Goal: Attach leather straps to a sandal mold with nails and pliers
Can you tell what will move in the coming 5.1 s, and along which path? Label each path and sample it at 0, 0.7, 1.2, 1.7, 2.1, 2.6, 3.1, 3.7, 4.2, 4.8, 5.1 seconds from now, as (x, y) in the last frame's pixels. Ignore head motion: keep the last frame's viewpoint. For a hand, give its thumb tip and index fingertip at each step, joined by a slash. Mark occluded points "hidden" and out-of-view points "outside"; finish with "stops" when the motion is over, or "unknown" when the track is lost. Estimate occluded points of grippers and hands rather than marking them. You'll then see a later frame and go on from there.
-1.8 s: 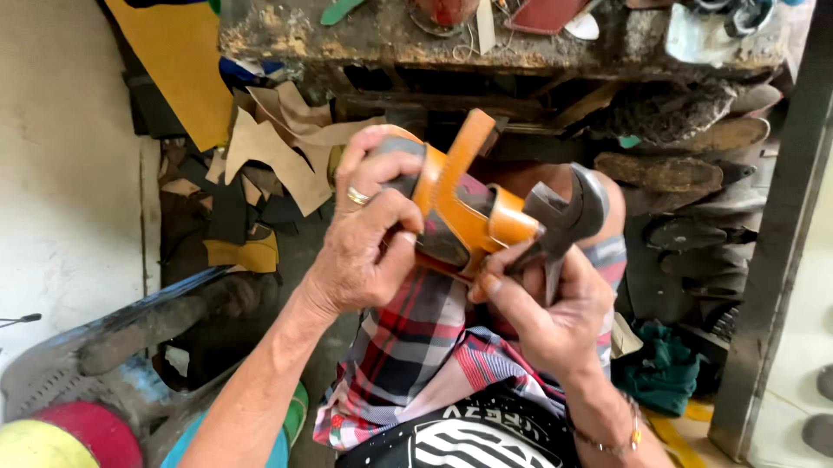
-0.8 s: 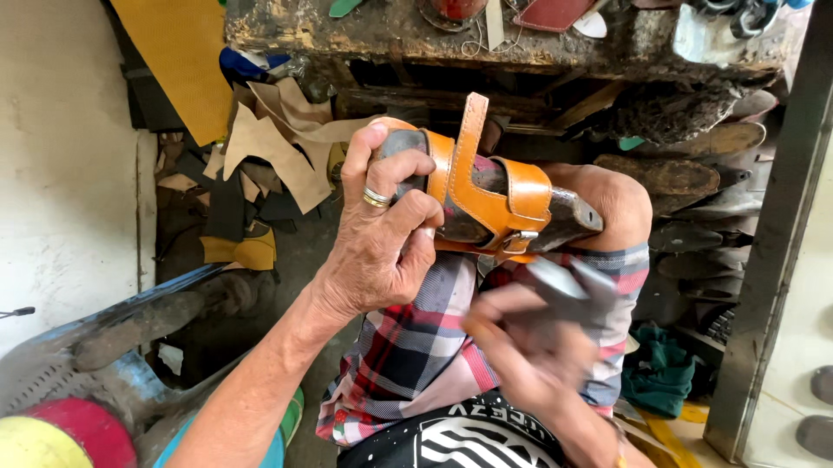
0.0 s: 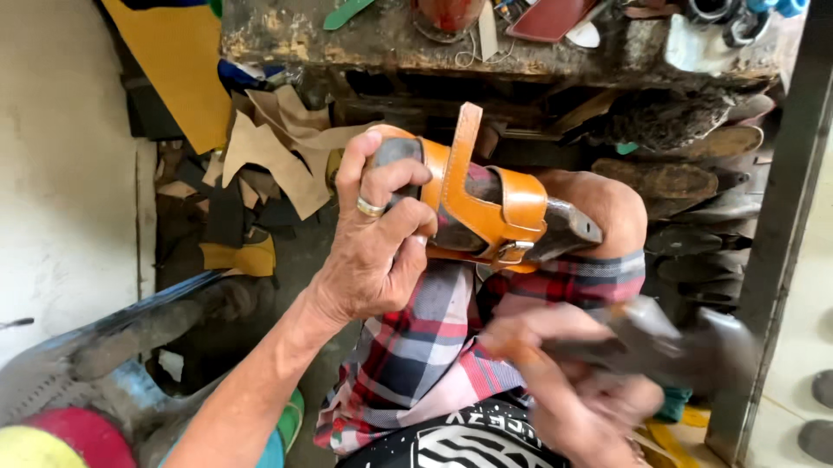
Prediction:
shoe last with orange leather sandal: (478, 205) (472, 212) (470, 214) (470, 213) (468, 220) (454, 218) (435, 241) (450, 320) (515, 327) stops
metal lasting pliers: (644, 354) (614, 326) (669, 339) (664, 396) (626, 373) (671, 233) (584, 168) (551, 294) (635, 331) (585, 315) (574, 309)
left hand: (407, 227)/(426, 235) (410, 227)/(419, 229) (402, 239)/(419, 169) (398, 237)/(416, 161) (391, 240)/(414, 166) (398, 206)/(358, 130) (333, 231)/(339, 185) (387, 239)/(438, 171) (530, 234)/(553, 207) (542, 241)/(562, 210) (539, 242)/(563, 214)
right hand: (501, 334)/(506, 340) (509, 333)/(509, 331) (520, 344)/(519, 350) (513, 326)/(496, 330) (499, 325)/(485, 312) (595, 271)/(622, 268) (567, 212)/(576, 208) (510, 379)/(547, 346) (585, 380)/(597, 384) (584, 357)/(585, 362) (577, 339)/(589, 336)

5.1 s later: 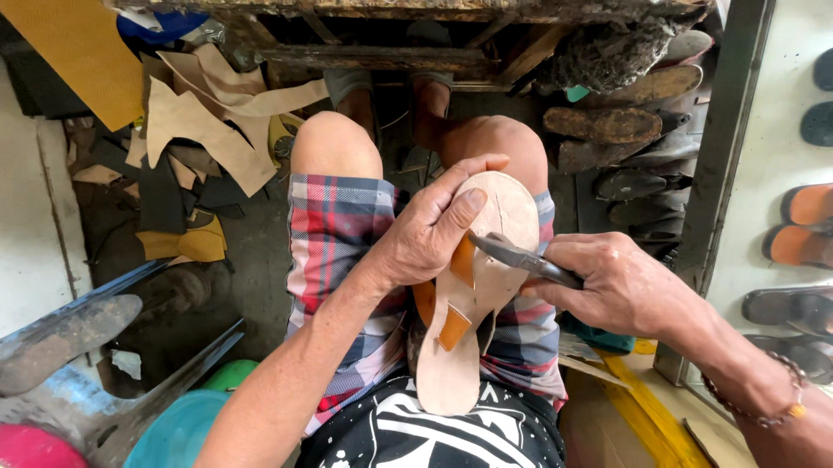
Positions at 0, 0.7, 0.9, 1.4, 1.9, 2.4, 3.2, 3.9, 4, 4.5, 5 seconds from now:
shoe last with orange leather sandal: (466, 289) (469, 303) (469, 303) (463, 287) (463, 293) (474, 301) (469, 299) (467, 294) (468, 296) (453, 292) (421, 296)
metal lasting pliers: (525, 260) (527, 288) (520, 297) (514, 280) (514, 287) (522, 297) (585, 262) (577, 248) (573, 249) (529, 251) (464, 240)
left hand: (481, 192)/(505, 161) (466, 226)/(477, 168) (468, 278)/(455, 182) (467, 265)/(458, 172) (465, 273)/(463, 175) (491, 231)/(487, 187) (499, 271)/(467, 178) (460, 288)/(448, 172) (453, 282)/(449, 174) (472, 272)/(413, 159) (423, 292)/(402, 218)
right hand: (528, 290)/(540, 285) (534, 323)/(527, 315) (526, 332)/(537, 324) (512, 303)/(534, 300) (520, 307)/(550, 309) (534, 321)/(548, 334) (560, 292)/(549, 313) (547, 282)/(542, 297) (532, 289)/(539, 303) (478, 328)/(512, 305) (432, 324)/(482, 298)

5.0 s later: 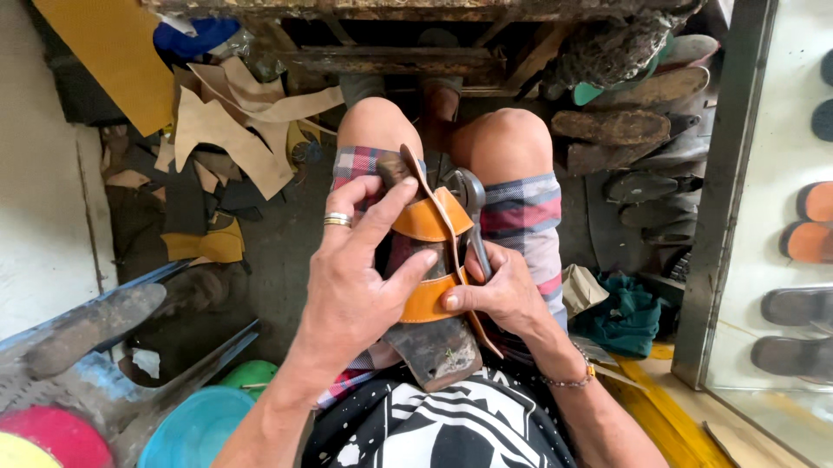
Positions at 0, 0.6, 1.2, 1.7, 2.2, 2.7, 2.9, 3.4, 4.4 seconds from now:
shoe last with orange leather sandal: (429, 266) (438, 266) (432, 279) (426, 278) (423, 273) (424, 264) (425, 261) (428, 272) (384, 225)
metal lasting pliers: (471, 218) (485, 225) (500, 232) (479, 236) (477, 235) (478, 233) (479, 231) (486, 232) (606, 191)
left hand: (431, 258)/(412, 184) (333, 228)/(362, 181) (422, 258)/(411, 193) (414, 259)/(395, 191) (409, 236)/(412, 199) (393, 210)/(414, 200) (398, 209)/(407, 181) (385, 188)/(420, 151) (269, 187)/(268, 181)
right hand: (441, 298)/(489, 276) (485, 294)/(464, 266) (442, 325)/(502, 307) (431, 324)/(488, 304) (431, 318)/(487, 301) (435, 314)/(489, 297) (438, 312)/(491, 295) (456, 311)/(498, 291) (540, 268)/(536, 264)

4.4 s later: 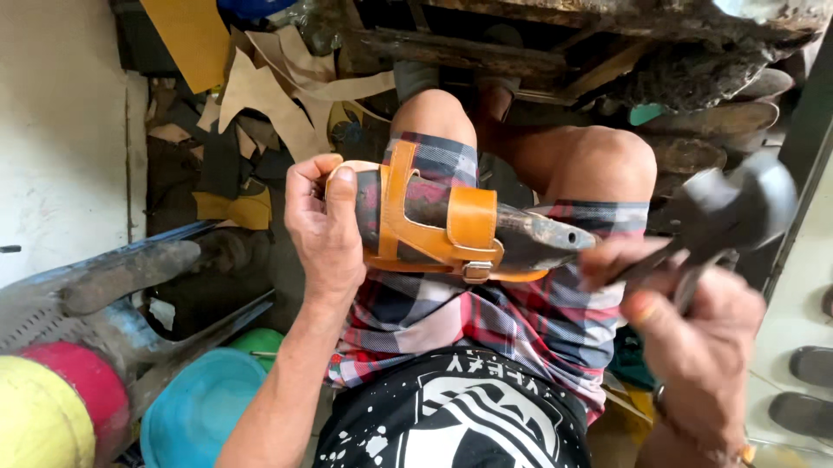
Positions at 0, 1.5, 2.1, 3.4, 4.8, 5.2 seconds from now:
shoe last with orange leather sandal: (449, 227) (451, 211) (448, 209) (446, 208) (443, 210) (437, 205)
metal lasting pliers: (709, 231) (487, 266) (479, 259) (480, 267) (475, 270) (469, 270)
left hand: (344, 173)/(339, 166) (371, 163)/(376, 145) (368, 161)/(373, 144) (362, 161)/(365, 144) (355, 158)/(361, 139) (395, 259)/(406, 231)
right hand: (621, 299)/(611, 293) (501, 306)/(548, 316) (507, 287)/(553, 284) (490, 302)/(541, 326) (483, 296)/(507, 291) (480, 299)/(504, 291)

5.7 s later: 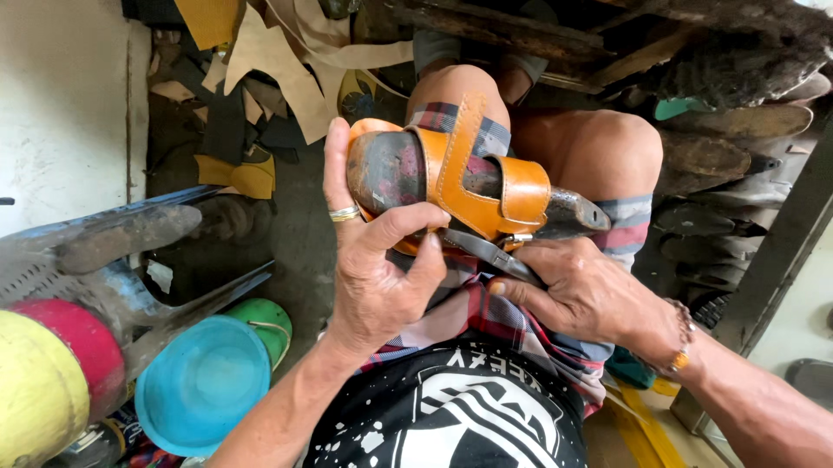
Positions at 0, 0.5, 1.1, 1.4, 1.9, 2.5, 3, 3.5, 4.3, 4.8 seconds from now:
shoe last with orange leather sandal: (469, 189) (473, 195) (472, 196) (472, 198) (475, 192) (480, 189) (479, 184) (496, 172) (486, 168) (486, 165)
metal lasting pliers: (492, 256) (513, 275) (505, 284) (564, 250) (575, 206) (574, 194) (584, 176) (600, 177) (562, 161) (536, 184)
left hand: (429, 229)/(449, 225) (436, 239)/(453, 243) (413, 246)/(449, 236) (425, 236)/(452, 237) (446, 230)/(451, 236) (437, 230)/(455, 230) (436, 210)/(452, 211) (448, 212)/(477, 200) (450, 216)/(473, 206) (456, 204)/(473, 207)
right hand: (498, 289)/(535, 293) (521, 325)/(573, 350) (509, 332)/(554, 347) (527, 290)/(516, 292) (537, 237)/(517, 264) (537, 226)/(515, 250) (546, 211)/(521, 221) (518, 240)/(590, 267) (501, 210)/(543, 253) (485, 217)/(530, 257)

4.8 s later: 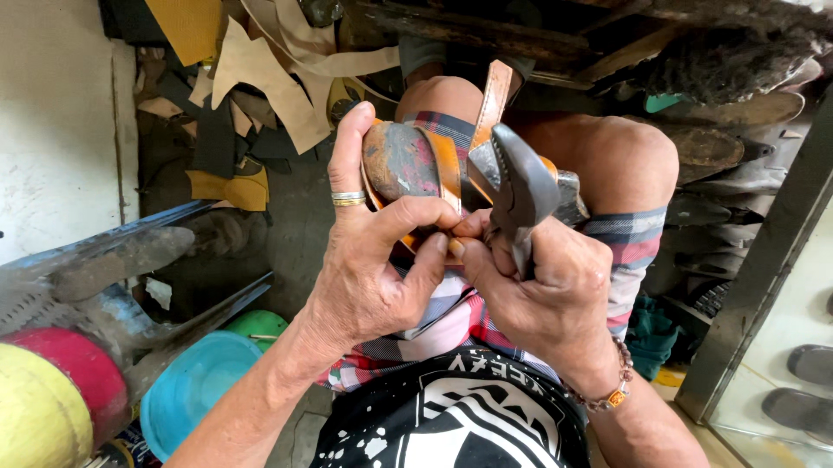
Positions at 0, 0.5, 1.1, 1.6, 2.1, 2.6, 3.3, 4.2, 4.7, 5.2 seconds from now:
shoe last with orange leather sandal: (466, 185) (469, 186) (469, 192) (470, 204) (466, 199) (465, 206) (463, 208) (478, 293) (559, 257) (567, 263)
metal lasting pliers: (518, 202) (549, 170) (566, 246) (490, 259) (677, 280) (790, 433) (664, 243) (590, 259) (655, 298) (627, 252)
left hand: (438, 225)/(454, 229) (442, 222)/(452, 218) (433, 224)/(446, 221) (426, 232)/(439, 221) (425, 241)/(437, 215) (423, 235)/(430, 197) (408, 252)/(417, 183) (433, 229)/(460, 171) (596, 152)/(630, 134) (605, 204)/(600, 131)
right hand: (469, 236)/(515, 276) (460, 246)/(524, 251) (532, 325)/(509, 334) (483, 314)/(497, 339) (553, 350)/(529, 351) (644, 393)/(596, 389) (576, 295)/(559, 292) (531, 327)/(595, 336) (600, 332)/(594, 324) (621, 291)/(624, 280)

